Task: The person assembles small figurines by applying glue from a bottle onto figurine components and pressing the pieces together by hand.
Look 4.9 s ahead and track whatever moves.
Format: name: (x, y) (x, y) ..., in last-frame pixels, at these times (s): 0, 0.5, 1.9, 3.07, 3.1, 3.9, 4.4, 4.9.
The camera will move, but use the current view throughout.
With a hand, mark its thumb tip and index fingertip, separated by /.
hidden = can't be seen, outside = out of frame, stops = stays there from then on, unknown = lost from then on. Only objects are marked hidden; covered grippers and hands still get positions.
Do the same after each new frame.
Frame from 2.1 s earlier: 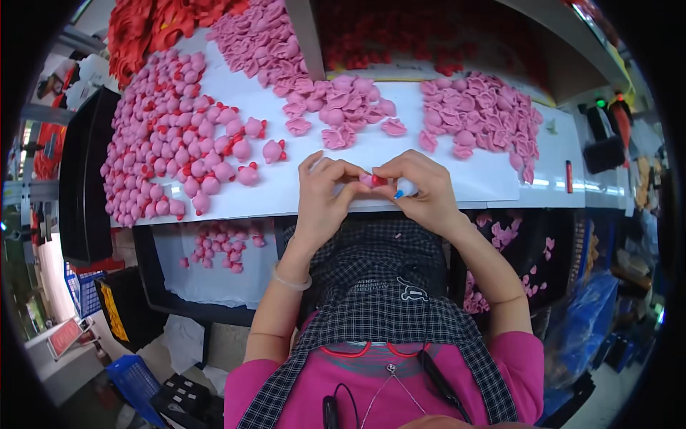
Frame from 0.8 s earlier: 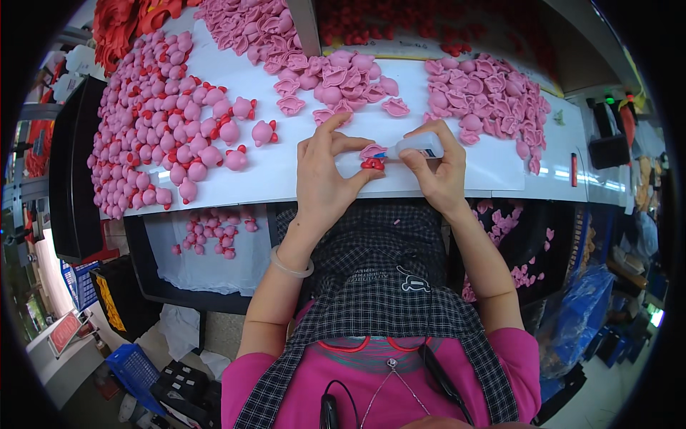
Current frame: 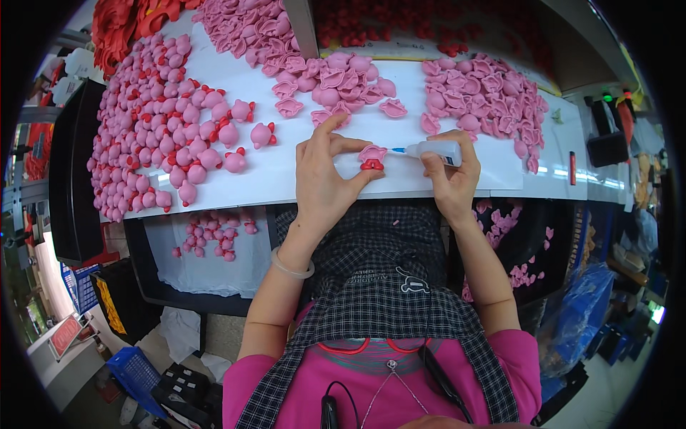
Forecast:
glue bottle with blue nozzle: (436, 152) (431, 169) (416, 158) (432, 154) (433, 153) (434, 153) (436, 148) (433, 147)
pink figurine half shell: (372, 153) (374, 154) (374, 160) (390, 154) (389, 154) (373, 151) (353, 156) (370, 146)
red figurine feet: (372, 165) (374, 165) (370, 168) hidden hidden hidden (363, 156) (383, 149)
rounded pink figurine half: hidden hidden (373, 155) (386, 152) (385, 151) (369, 153) (347, 158) (366, 148)
left hand: (379, 174)/(355, 124) (380, 174)/(354, 123) (380, 171)/(355, 120) (373, 165)/(367, 159) (372, 164)/(366, 158) (377, 169)/(369, 146) (375, 166)/(356, 148) (384, 165)/(368, 145)
right hand: (418, 153)/(429, 144) (408, 171)/(425, 159) (386, 164)/(387, 146) (410, 147)/(410, 141) (408, 147)/(410, 142) (398, 147)/(400, 137) (402, 142)/(406, 138) (403, 142)/(404, 140)

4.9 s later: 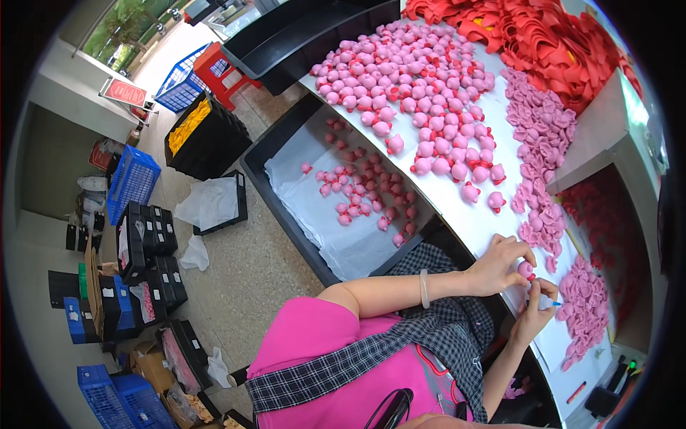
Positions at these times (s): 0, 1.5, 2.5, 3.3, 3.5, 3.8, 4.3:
glue bottle with blue nozzle: (544, 302) (529, 303) (533, 292) (581, 234) (545, 281) (537, 298) (532, 295)
pink figurine half shell: (525, 269) (521, 288) (512, 266) (509, 199) stops
red figurine feet: (531, 278) (514, 286) (505, 261) (505, 206) stops
rounded pink figurine half: (525, 268) (523, 289) (513, 266) (509, 198) stops
pink figurine half shell: hidden (526, 231) (526, 231) (523, 251) (519, 268) (520, 274) (525, 266)
red figurine feet: hidden hidden hidden hidden (530, 259) (523, 275) (520, 273)
left hand: (525, 286)/(530, 268) (506, 288)/(522, 284) (500, 273)/(511, 259) (513, 262)/(520, 248) (510, 277)/(515, 261) (508, 285)/(511, 269) (512, 267)/(528, 254)
right hand: (535, 284)/(537, 284) (510, 292)/(519, 281) (522, 277)/(524, 271) (570, 229)/(576, 222) (534, 265)/(538, 255) (522, 286)/(529, 272) (521, 284)/(532, 269)

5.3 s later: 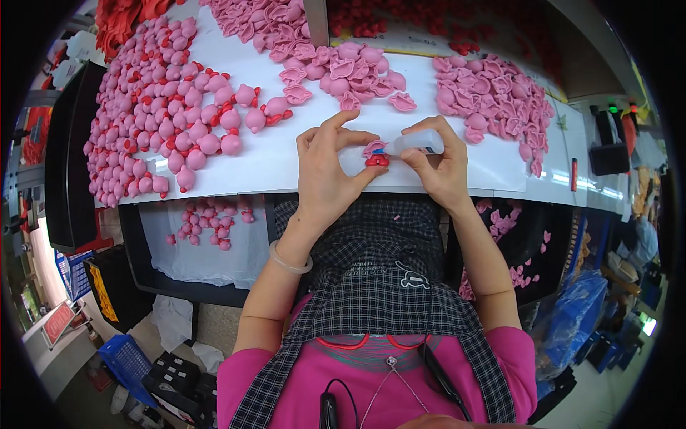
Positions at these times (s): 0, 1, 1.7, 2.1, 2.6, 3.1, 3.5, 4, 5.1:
glue bottle with blue nozzle: (418, 144) (422, 138) (443, 145) (450, 143) (450, 116) (451, 120) (458, 156) (422, 151) (442, 170)
pink figurine half shell: (375, 149) (376, 150) (377, 149) (378, 148) (379, 148) (378, 149) (378, 148) (378, 152) (395, 182)
rounded pink figurine half: hidden hidden hidden hidden hidden (438, 120) (421, 153) (383, 148) (398, 179)
left hand: (382, 170)/(359, 115) (383, 169)/(360, 113) (382, 168)/(357, 112) (381, 166)/(357, 115) (382, 165)/(363, 119) (382, 166)/(365, 120) (382, 167)/(367, 123) (382, 165)/(363, 114) (384, 193)/(375, 187)
right hand: (401, 154)/(407, 137) (404, 144)/(411, 131) (423, 147)/(433, 136) (431, 146)/(441, 132) (442, 116)/(447, 103) (437, 127)/(439, 109) (431, 164)/(436, 139) (389, 163)/(387, 143) (411, 184)/(411, 172)

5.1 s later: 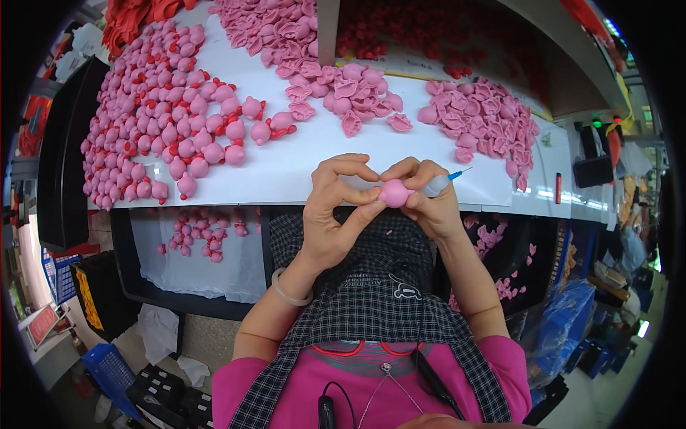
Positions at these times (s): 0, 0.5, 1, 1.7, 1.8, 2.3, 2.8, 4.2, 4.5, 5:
glue bottle with blue nozzle: (436, 184) (429, 188) (418, 189) (412, 180) (406, 178) (406, 150) (452, 66) (409, 159) (410, 166) (405, 173)
pink figurine half shell: (392, 195) (385, 190) (373, 189) (369, 174) (367, 174) (324, 146) (261, 77) stops
red figurine feet: hidden hidden (389, 183) (366, 174) (366, 172) (321, 140) (255, 72) stops
rounded pink figurine half: (394, 193) (386, 190) (372, 188) (368, 174) (367, 173) (325, 145) (263, 75) stops
pink figurine half shell: hidden hidden hidden hidden hidden hidden hidden (360, 159) (363, 163) (375, 161)
red figurine feet: hidden hidden hidden hidden hidden hidden hidden (370, 151) (374, 159) (381, 168)
left hand: (381, 206)/(374, 200) (380, 202)/(382, 176) (373, 201)/(370, 181) (360, 185)/(350, 160) (358, 183)/(350, 161) (327, 155)/(312, 134) (257, 110)/(247, 89) (360, 164)/(353, 152) (362, 167)/(355, 156) (370, 177)/(362, 143)
right hand: (407, 198)/(407, 186) (387, 199)/(402, 183) (379, 194)/(403, 177) (375, 183)/(388, 160) (371, 182)/(384, 159) (382, 145)/(392, 138) (444, 72)/(452, 66) (373, 166)/(374, 144) (374, 175)/(373, 150) (389, 172)/(387, 152)

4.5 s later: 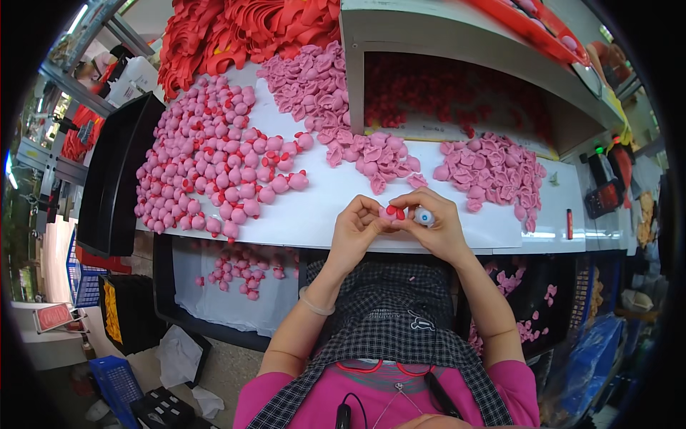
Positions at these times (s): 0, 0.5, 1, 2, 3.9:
glue bottle with blue nozzle: (424, 217) (422, 224) (440, 210) (434, 217) (460, 202)
pink figurine half shell: (387, 216) (397, 214) (400, 225) stops
red figurine feet: (396, 212) (402, 220) (398, 233) stops
left hand: (386, 219)/(380, 210) (393, 227)/(386, 199) (405, 242)/(391, 200) (405, 242)/(385, 196) (403, 237)/(385, 195)
right hand: (395, 225)/(394, 205) (409, 224)/(407, 206) (428, 214)/(434, 201) (419, 220)/(428, 213) (450, 207)/(460, 193)

